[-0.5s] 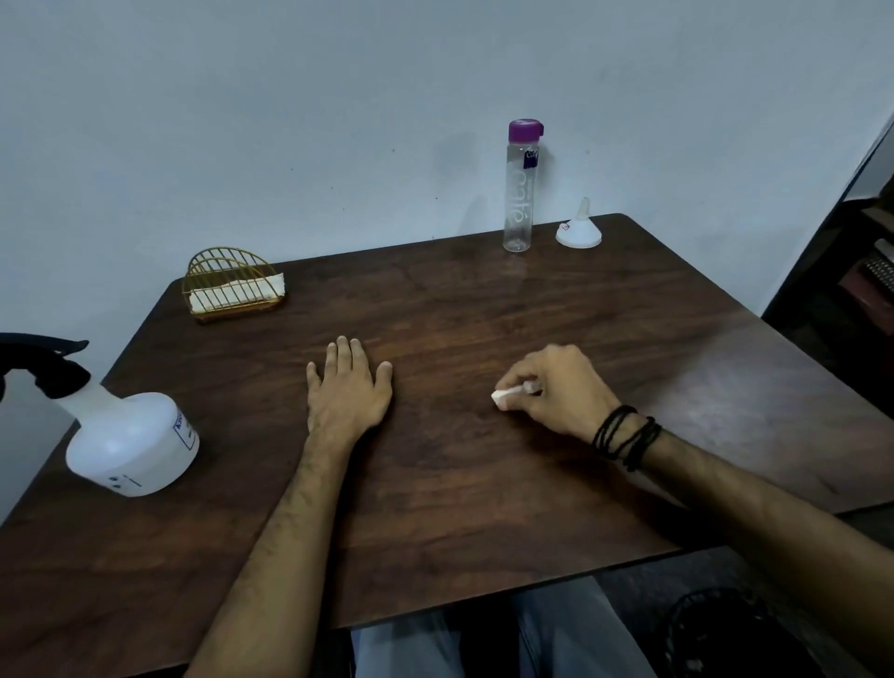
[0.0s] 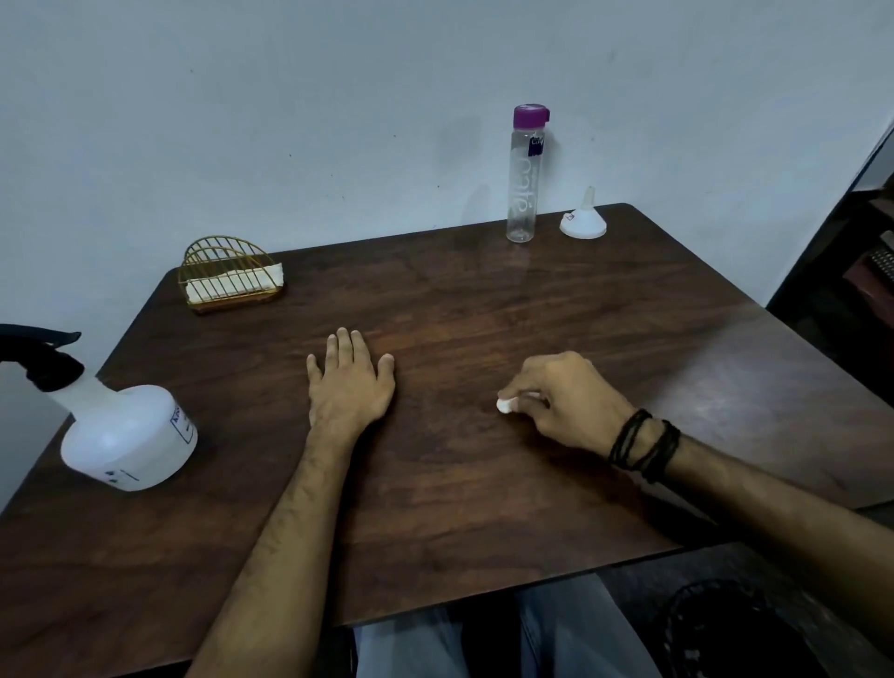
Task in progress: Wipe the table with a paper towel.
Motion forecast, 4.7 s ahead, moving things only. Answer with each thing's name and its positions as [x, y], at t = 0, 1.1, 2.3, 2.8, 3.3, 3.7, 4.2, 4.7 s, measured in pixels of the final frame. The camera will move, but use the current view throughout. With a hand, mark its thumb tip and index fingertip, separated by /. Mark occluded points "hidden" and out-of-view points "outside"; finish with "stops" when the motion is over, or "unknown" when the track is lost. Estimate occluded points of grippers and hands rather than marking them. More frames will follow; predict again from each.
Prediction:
crumpled white paper towel: [507, 405] [433, 352] [379, 330] [427, 377] [497, 334] [535, 352] [456, 399] [447, 349]
left hand: [384, 354]/[349, 332] [382, 354]/[350, 331] [381, 354]/[348, 328] [392, 358]/[358, 330] [398, 361]/[367, 331] stops
right hand: [508, 400]/[499, 399] [427, 353]/[432, 352] [381, 327]/[382, 328] [427, 375]/[427, 377] [497, 332]/[497, 335] [527, 351]/[532, 351] [447, 400]/[454, 395] [442, 348]/[447, 349]

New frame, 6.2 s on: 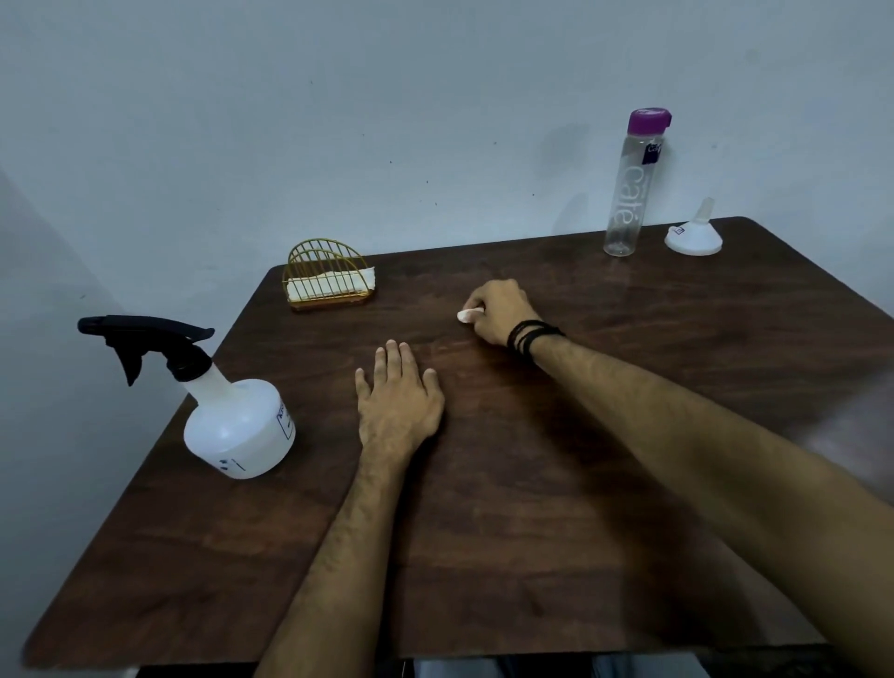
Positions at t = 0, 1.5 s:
crumpled white paper towel: [467, 316] outside
left hand: [428, 368]/[399, 342] outside/[819, 445]
right hand: [463, 317]/[464, 321] outside

